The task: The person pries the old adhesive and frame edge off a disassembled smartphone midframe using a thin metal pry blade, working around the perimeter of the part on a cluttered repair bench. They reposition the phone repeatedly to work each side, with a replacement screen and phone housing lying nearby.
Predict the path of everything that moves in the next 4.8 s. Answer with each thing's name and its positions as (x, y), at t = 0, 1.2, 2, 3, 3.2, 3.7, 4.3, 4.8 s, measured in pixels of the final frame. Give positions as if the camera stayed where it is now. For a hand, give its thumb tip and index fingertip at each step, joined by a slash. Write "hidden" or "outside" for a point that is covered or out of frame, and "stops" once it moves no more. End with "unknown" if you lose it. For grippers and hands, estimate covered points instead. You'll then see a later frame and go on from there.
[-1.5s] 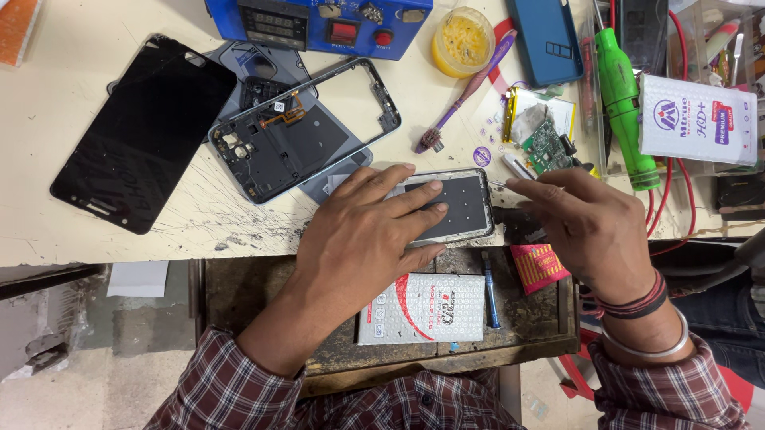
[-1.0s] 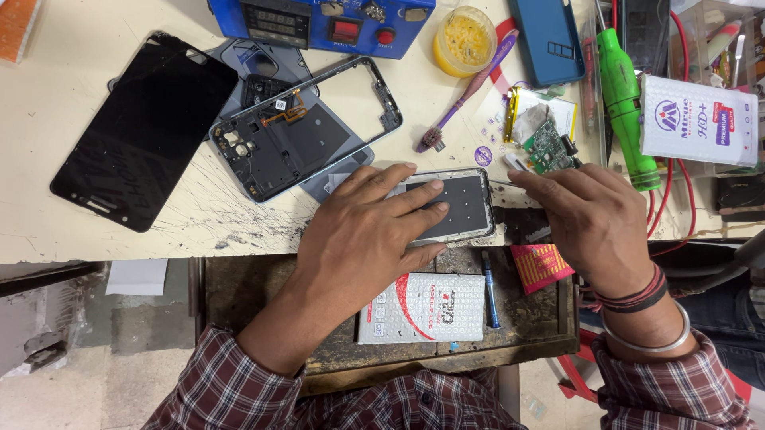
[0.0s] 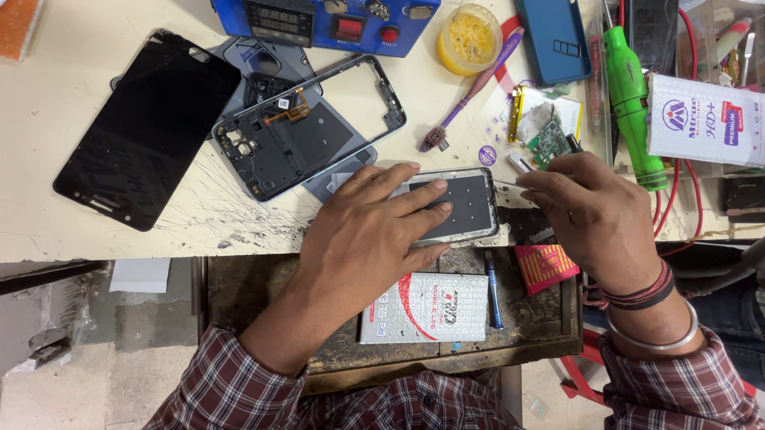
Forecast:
thin metal pry blade: (514, 184) (524, 180) (518, 176) (520, 166) (525, 169) (516, 163) (514, 166) (520, 174)
right hand: (530, 196)/(525, 179) (532, 192)/(525, 170) (534, 187)/(529, 171) (537, 170)/(528, 154) (532, 179)/(531, 159) (541, 167)/(525, 156) (528, 173)/(522, 159) (523, 184)/(525, 168)

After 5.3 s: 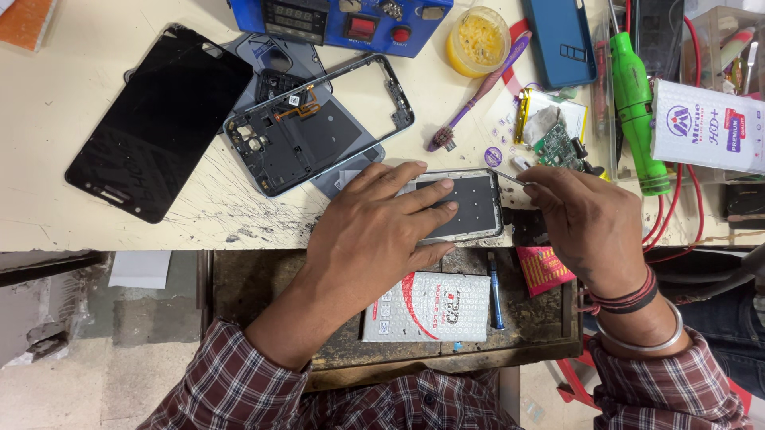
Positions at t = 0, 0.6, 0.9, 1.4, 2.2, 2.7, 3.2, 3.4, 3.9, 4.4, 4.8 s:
thin metal pry blade: (520, 182) (515, 183) (524, 191) (517, 186) (524, 193) (514, 185) (516, 184) (513, 184) (522, 232) (484, 316) (474, 388)
left hand: (446, 252)/(446, 211) (447, 251)/(447, 210) (447, 251)/(447, 210) (447, 250)/(447, 210) (448, 250)/(448, 209) (447, 247)/(448, 208) (449, 249)/(449, 207) (448, 250)/(449, 209) (454, 259)/(458, 219) (503, 336)/(522, 311) (450, 401)/(451, 384)
right hand: (531, 186)/(526, 175) (524, 189)/(521, 175) (517, 199)/(524, 178) (520, 197)/(519, 178) (513, 203)/(524, 177) (519, 194)/(520, 177) (523, 192)/(523, 178) (524, 190)/(522, 178) (519, 245)/(513, 226) (493, 334)/(487, 320) (478, 400)/(476, 380)

